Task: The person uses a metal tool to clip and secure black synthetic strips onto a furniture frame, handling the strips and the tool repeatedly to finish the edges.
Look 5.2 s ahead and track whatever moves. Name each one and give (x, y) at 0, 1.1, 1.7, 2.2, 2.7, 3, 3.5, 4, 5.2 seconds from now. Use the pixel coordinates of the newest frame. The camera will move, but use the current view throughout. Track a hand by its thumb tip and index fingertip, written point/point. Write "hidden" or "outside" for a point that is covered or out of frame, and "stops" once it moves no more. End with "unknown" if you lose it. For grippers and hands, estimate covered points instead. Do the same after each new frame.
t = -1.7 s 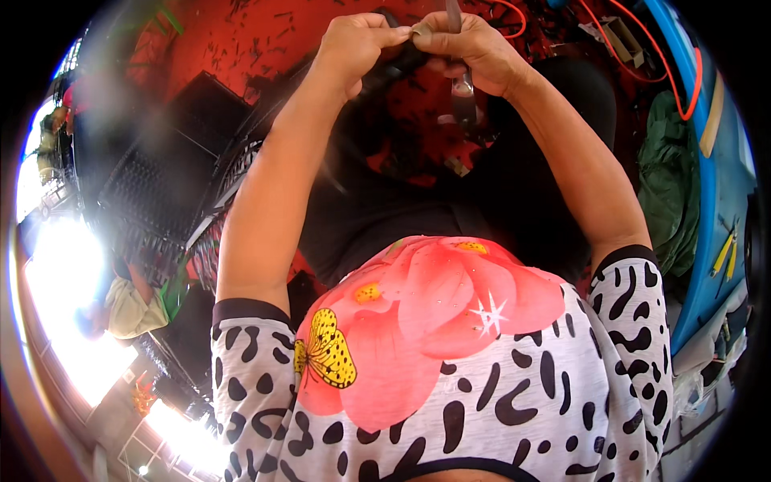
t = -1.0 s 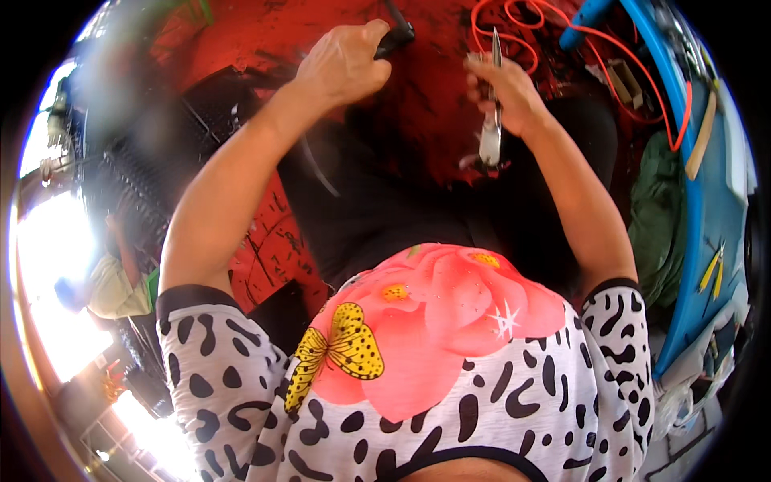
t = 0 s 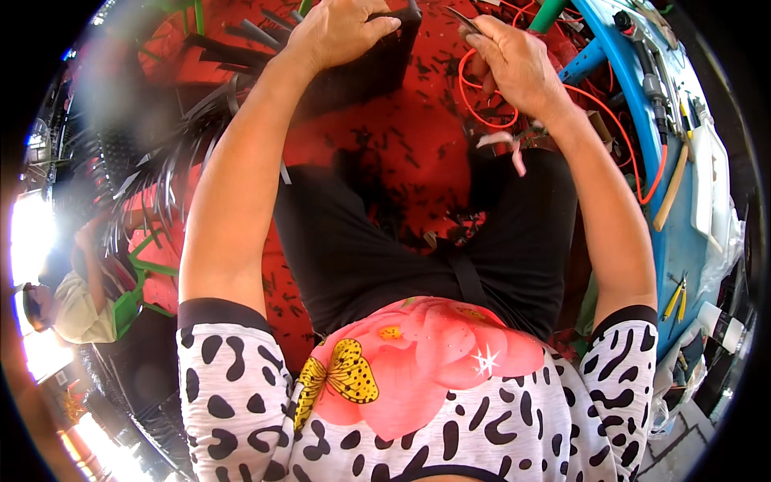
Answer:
pointed metal weaving tool: (496, 54) (522, 101) (490, 167) (481, 161) (488, 57) (462, 193) (507, 168) (526, 106) (560, 68)
black woven furniture frame: (241, 108) (289, 176) (285, 187) (292, 186) (285, 188) (276, 190) (260, 182) (276, 81) (261, 86)
left hand: (394, 24)/(381, 24) (435, 144)/(428, 135) (414, 198)/(415, 172) (417, 201)/(418, 174) (410, 189)/(405, 167) (415, 174)/(404, 161) (435, 148)/(435, 129) (447, 20)/(438, 30) (459, 15)/(447, 8)
right hand: (470, 33)/(471, 46) (507, 92)/(526, 93) (478, 170)/(471, 162) (476, 164)/(469, 163) (479, 39)/(463, 30) (437, 200)/(445, 201) (497, 173)/(493, 163) (519, 93)/(516, 94) (524, 41)/(528, 27)

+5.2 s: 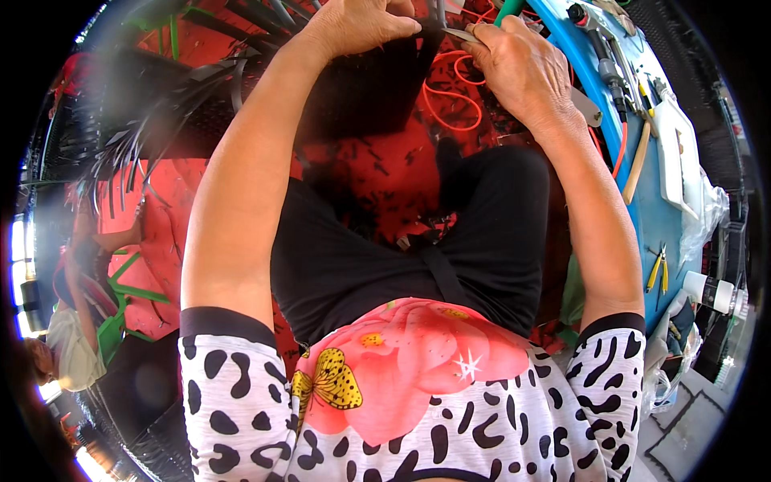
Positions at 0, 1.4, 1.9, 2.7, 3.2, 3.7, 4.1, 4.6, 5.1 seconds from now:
pointed metal weaving tool: (506, 60) (481, 66) (476, 74) (471, 56) (466, 102) (478, 89) (478, 82) (495, 79) (494, 54)
black woven furniture frame: (241, 96) (243, 108) (242, 108) (236, 113) (237, 114) (237, 114) (240, 115) (241, 116) (246, 118)
left hand: (412, 24)/(402, 19) (415, 26)/(401, 31) (416, 28)/(403, 33) (411, 34)/(401, 33) (421, 35)/(411, 34) (420, 33)/(408, 32) (419, 34)/(408, 32) (424, 39)/(412, 36) (427, 60)/(406, 48)
right hand: (471, 40)/(475, 28) (452, 53)/(450, 65) (448, 65)/(446, 72) (423, 50)/(427, 62) (431, 53)/(440, 59) (433, 66)/(432, 59) (428, 48)/(433, 55) (456, 38)/(462, 43) (449, 10)/(460, 12)

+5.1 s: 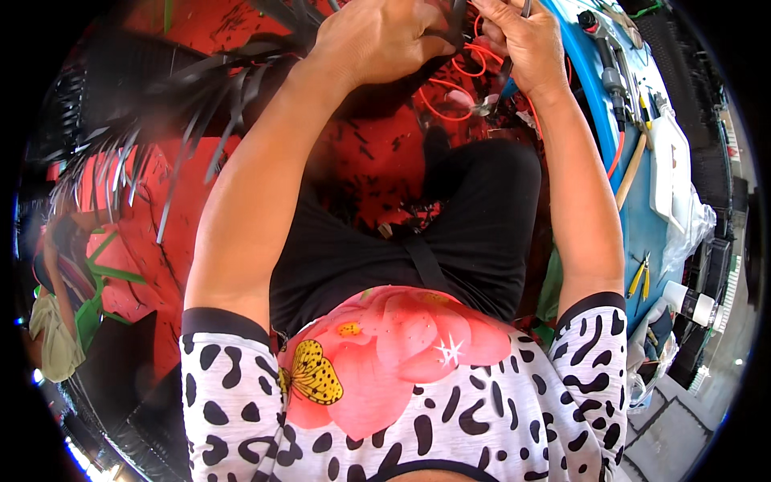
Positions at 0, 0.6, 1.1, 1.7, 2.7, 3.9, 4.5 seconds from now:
pointed metal weaving tool: (512, 51) (498, 61) (508, 59) (501, 48) (514, 63) (491, 111) (520, 114)
black woven furniture frame: (235, 90) (242, 91) (238, 92) (230, 106) (233, 109) (251, 119) (246, 130)
left hand: (441, 47)/(419, 31) (444, 54)/(423, 43) (444, 57)/(420, 44) (446, 72)/(426, 56) (442, 71)/(421, 60) (441, 97)/(428, 82) (437, 102)/(425, 86)
right hand: outside/(484, 3) (445, 34)/(458, 43) (474, 26)/(474, 36) (465, 38)/(468, 29) (463, 46)/(470, 34) (456, 58)/(469, 73) (469, 80)/(476, 63)

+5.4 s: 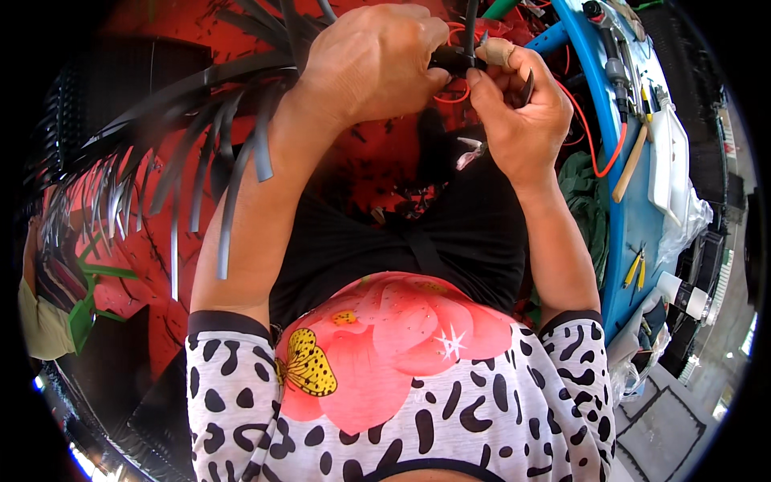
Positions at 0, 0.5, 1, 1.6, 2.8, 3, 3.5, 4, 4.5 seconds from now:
pointed metal weaving tool: (520, 102) (520, 119) (463, 211) (461, 198) (450, 194) (453, 181) (514, 157) (494, 138) (490, 141)
black woven furniture frame: (217, 102) (221, 108) (236, 113) (235, 119) (236, 133) (238, 132) (234, 126) stops
left hand: (440, 68)/(426, 53) (441, 73)/(432, 65) (441, 82)/(433, 74) (447, 87)/(435, 84) (436, 114)/(435, 102) (441, 108)/(441, 94) (443, 94)/(427, 89) (444, 90)/(426, 88) (442, 97)/(428, 95)
right hand: (472, 68)/(478, 45) (476, 93)/(480, 72) (452, 195)/(437, 192) (452, 182)/(423, 181) (441, 166)/(435, 165) (441, 167)/(428, 161) (489, 133)/(481, 127) (473, 115)/(470, 109) (470, 118)/(471, 115)

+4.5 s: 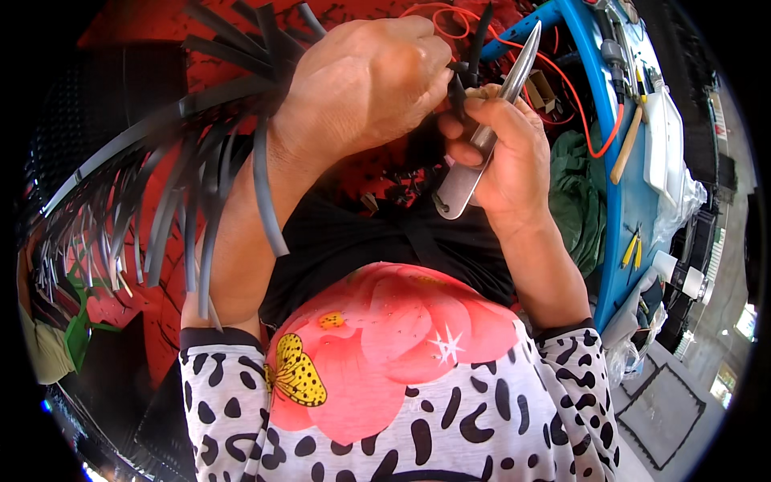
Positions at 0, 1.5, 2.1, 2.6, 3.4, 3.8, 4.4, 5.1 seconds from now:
pointed metal weaving tool: (494, 123) (496, 63) (472, 62) (464, 7) (518, 33) (507, 48) (467, 47) (465, 47)
black woven furniture frame: (199, 120) (207, 123) (211, 79) (190, 52) (192, 44) (189, 42) (194, 35) (208, 46)
left hand: (441, 73)/(424, 71) (436, 83)/(431, 62) (416, 34)/(422, 12) (421, 4)/outside (423, 2)/outside (417, 2)/outside outside outside
right hand: (471, 97)/(471, 93) (456, 30)/(450, 45) outside/(449, 5) (433, 13)/outside outside outside outside outside

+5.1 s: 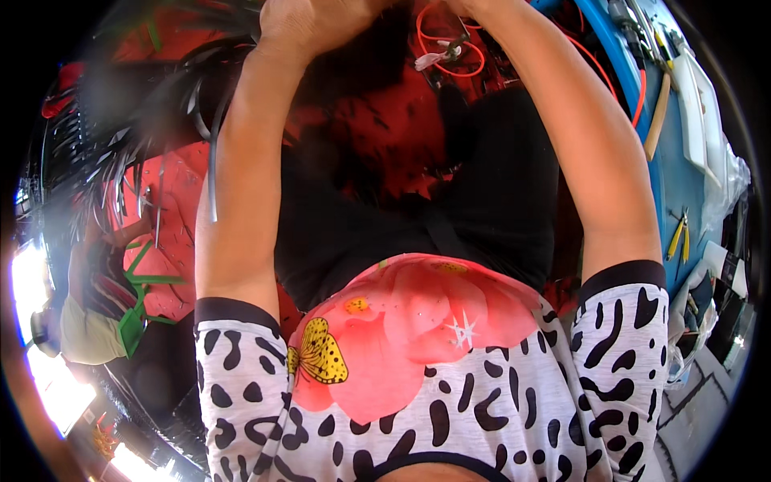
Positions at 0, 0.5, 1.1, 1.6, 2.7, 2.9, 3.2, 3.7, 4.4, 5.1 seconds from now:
pointed metal weaving tool: (458, 36) (458, 42) (452, 36) (462, 91) (451, 143) (452, 151) (458, 151) (451, 137) (455, 142) (455, 131)
black woven furniture frame: (217, 84) (218, 86) (196, 124) (219, 175) (272, 172) (276, 168) (283, 168) stops
left hand: outside outside (404, 40)/(372, 27) (408, 114)/(384, 95) (418, 160)/(399, 150) (417, 163)/(401, 157) (423, 167)/(407, 162) (424, 166)/(411, 157) (418, 158)/(409, 154) (424, 161)/(411, 151)
right hand: outside outside outside/(414, 9) (416, 87)/(410, 74) (421, 135)/(422, 133) (429, 139)/(433, 139) (433, 142)/(439, 144) (430, 151)/(429, 131) (438, 147)/(440, 136) (440, 142)/(450, 142)

